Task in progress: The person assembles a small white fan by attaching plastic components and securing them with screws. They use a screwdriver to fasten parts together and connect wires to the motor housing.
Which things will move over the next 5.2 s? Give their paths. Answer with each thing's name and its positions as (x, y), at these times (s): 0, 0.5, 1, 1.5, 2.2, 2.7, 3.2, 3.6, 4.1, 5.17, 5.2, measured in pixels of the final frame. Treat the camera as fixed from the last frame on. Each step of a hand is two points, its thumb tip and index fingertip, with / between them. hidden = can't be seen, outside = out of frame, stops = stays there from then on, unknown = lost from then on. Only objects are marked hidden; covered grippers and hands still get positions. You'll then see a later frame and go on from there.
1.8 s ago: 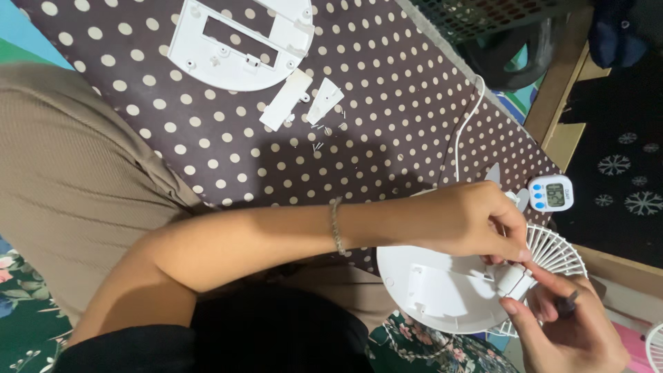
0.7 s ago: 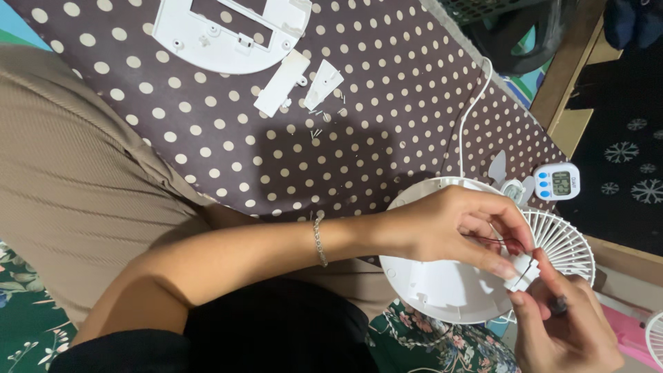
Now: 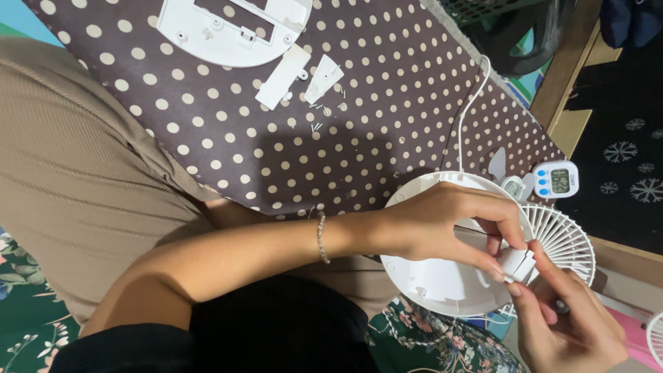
black-handled screwdriver: (560, 306) (570, 297) (556, 260) (544, 265) (533, 273) (555, 291) (574, 303) (563, 294) (542, 283) (530, 285) (524, 283)
white fan body with round base and grille: (464, 267) (467, 270) (464, 271) (468, 247) (497, 269) (528, 281) (524, 284) (528, 285) (520, 279) (509, 281) (508, 281)
small white rounded plastic hinge cover: (515, 263) (519, 271) (513, 277) (498, 274) (505, 254) (517, 237) (514, 241) (515, 244) (509, 245) (503, 251) (503, 252)
left hand: (494, 277)/(513, 248) (502, 279)/(520, 258) (499, 292)/(517, 252) (506, 331)/(483, 286) (521, 272)/(487, 264) (521, 251)/(505, 228) (518, 254)/(502, 240) (518, 259)/(504, 243) (509, 259)/(501, 243) (504, 263)/(497, 247) (503, 263)/(497, 248)
right hand: (514, 283)/(542, 245) (530, 278)/(546, 246) (532, 283)/(523, 259) (516, 279)/(509, 259) (542, 286)/(519, 240) (551, 301)/(565, 291) (574, 315)/(577, 300) (561, 308)/(553, 288) (541, 304)/(536, 298) (536, 322)/(556, 300) (530, 316)/(550, 295)

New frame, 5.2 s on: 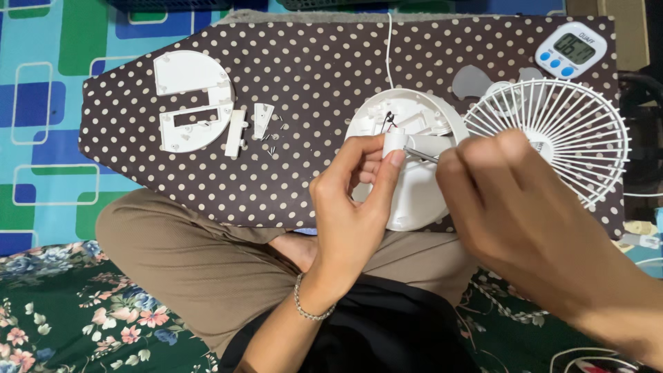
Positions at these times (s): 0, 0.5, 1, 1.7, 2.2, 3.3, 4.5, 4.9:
black-handled screwdriver: (430, 159) (436, 153) (427, 160) (430, 160) (452, 161) (457, 163) stops
left hand: (396, 153)/(390, 144) (395, 154)/(388, 142) (395, 157)/(388, 144) (392, 155)/(385, 142) (396, 163)/(388, 144) (395, 162)/(395, 132) (390, 156)/(404, 125) (394, 158)/(404, 126)
right hand: (474, 187)/(455, 154) (454, 177)/(467, 164) (471, 199)/(447, 166) (463, 203)/(448, 168) (454, 182)/(472, 166) (471, 179)/(475, 177) (468, 179)/(478, 171) (482, 170)/(480, 184)

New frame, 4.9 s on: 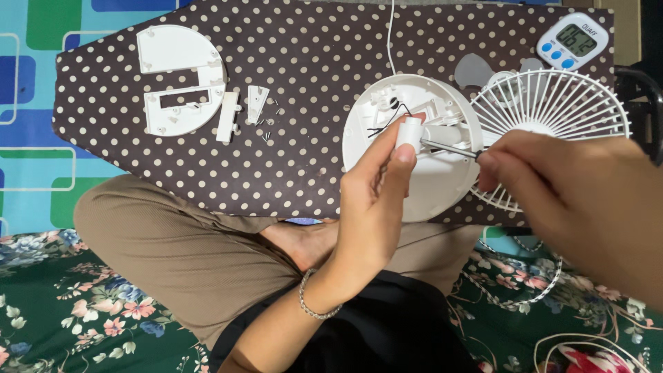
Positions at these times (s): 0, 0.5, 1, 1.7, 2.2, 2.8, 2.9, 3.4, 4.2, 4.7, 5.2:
black-handled screwdriver: (473, 155) (452, 159) (447, 157) (443, 151) (482, 162) (507, 146) (509, 145) (535, 150) (538, 146) (518, 141) (415, 224)
white fan body with round base and grille: (437, 155) (435, 155) (433, 158) (430, 151) (436, 153) (443, 154) (447, 155) (448, 155) (448, 151) (451, 156) (453, 155)
small white rounded plastic hinge cover: (409, 135) (405, 138) (405, 142) (402, 130) (405, 126) (417, 124) (422, 124) (424, 120) (427, 113) (428, 124) (426, 125)
left hand: (409, 147)/(416, 114) (404, 148)/(407, 112) (401, 157)/(410, 123) (403, 148)/(407, 112) (410, 143)/(416, 114) (415, 132)/(421, 135) (420, 130)/(422, 125) (447, 121)/(417, 148) (427, 115)/(422, 109) (433, 136)/(447, 90) (436, 157)/(447, 94)
right hand: (495, 160)/(491, 174) (496, 191)/(489, 160) (484, 190)/(475, 156) (497, 159)/(481, 138) (471, 174)/(495, 139) (509, 169)/(496, 153) (519, 162)/(520, 158) (505, 157)/(511, 127) (526, 192)/(519, 166) (507, 158)/(505, 121) (496, 122)/(506, 94)

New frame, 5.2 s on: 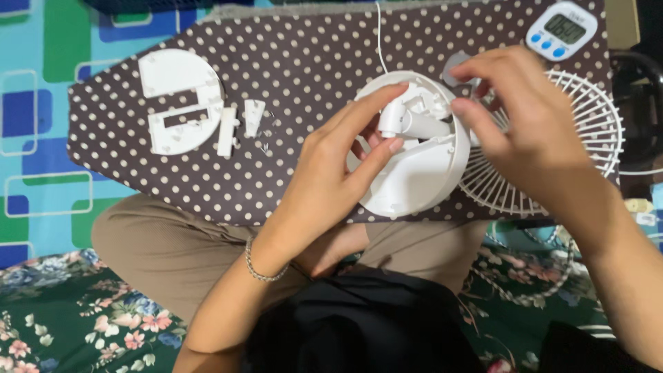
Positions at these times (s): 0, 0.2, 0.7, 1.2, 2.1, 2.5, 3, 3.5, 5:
black-handled screwdriver: (383, 209) (363, 233) hidden hidden (416, 103) (401, 110) (409, 109) (421, 107) (619, 84)
white fan body with round base and grille: (430, 147) (431, 148) (420, 132) (420, 132) (426, 149) (422, 146) (420, 147) (426, 146) (433, 134)
small white rounded plastic hinge cover: (392, 117) (390, 120) (387, 100) (387, 100) (391, 107) (394, 109) (384, 106) (384, 103) hidden
left hand: (401, 146)/(402, 86) (398, 150)/(392, 100) (330, 165)/(308, 138) (321, 241)/(316, 223) (386, 140)/(385, 71) (382, 134)/(389, 82) (377, 132)/(381, 81) (378, 136)/(373, 85) (427, 129)/(425, 66)
right hand: (459, 110)/(462, 83) (467, 219)/(463, 208) (357, 223)/(356, 215) (350, 230)/(340, 220) (405, 137)/(413, 91) (402, 126)/(403, 94) (408, 121)/(410, 88) (421, 116)/(428, 86) outside

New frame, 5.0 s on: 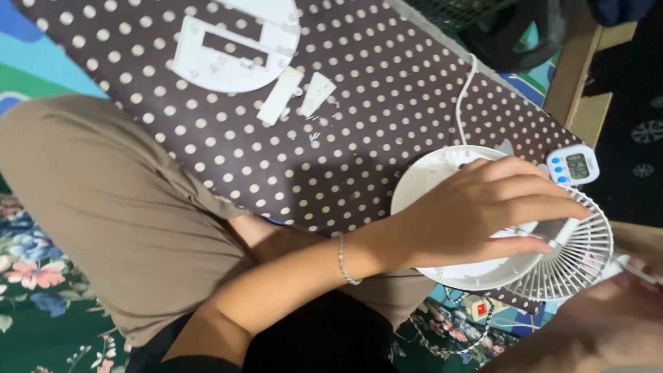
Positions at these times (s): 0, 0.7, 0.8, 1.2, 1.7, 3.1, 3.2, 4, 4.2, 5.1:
black-handled screwdriver: (644, 276) (617, 264) (616, 264) (616, 268) (615, 268) (648, 276) outside (569, 250) (566, 244) (558, 237)
white fan body with round base and grille: (487, 228) (499, 235) (499, 235) (498, 232) (499, 233) (506, 238) (501, 236) (486, 225) (488, 223) (481, 226)
left hand: (551, 259)/(589, 216) (555, 260)/(592, 225) (555, 260)/(595, 225) (554, 259)/(592, 225) (555, 259)/(595, 224) (559, 272)/(588, 239) (558, 273)/(583, 237) (532, 259)/(556, 219) (523, 246)/(550, 214) (517, 232)/(532, 204)
right hand: outside outside/(634, 264) outside/(632, 265) outside/(634, 266) outside/(630, 265) outside/(649, 266) outside/(642, 258) (526, 239)/(569, 216) (532, 237)/(577, 215) (526, 228)/(564, 211)

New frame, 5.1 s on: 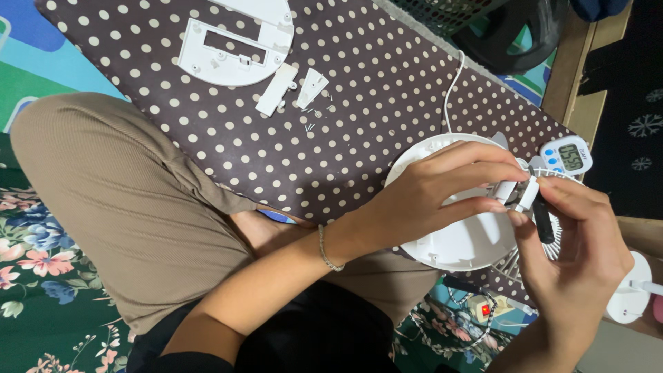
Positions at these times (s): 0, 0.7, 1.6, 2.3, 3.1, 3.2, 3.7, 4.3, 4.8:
black-handled screwdriver: (542, 216) (536, 214) (524, 221) (582, 235) (550, 234) (551, 229) (542, 225) (544, 215) (555, 215)
white fan body with round base and grille: (472, 212) (472, 213) (486, 217) (510, 226) (506, 228) (506, 227) (501, 223) (495, 218) (501, 221)
left hand: (500, 208)/(514, 181) (502, 208)/(517, 183) (507, 221)/(511, 181) (507, 214)/(516, 178) (513, 214)/(486, 194) (509, 213)/(481, 197) (510, 209)/(484, 192) (502, 204)/(474, 189) (510, 205)/(484, 188)
right hand: (512, 208)/(547, 190) (510, 208)/(539, 186) (509, 212)/(532, 195) (585, 228)/(594, 231) (555, 243)/(544, 232) (558, 242)/(547, 230) (556, 239)/(545, 237) (549, 237)/(559, 231) (572, 242)/(572, 211)

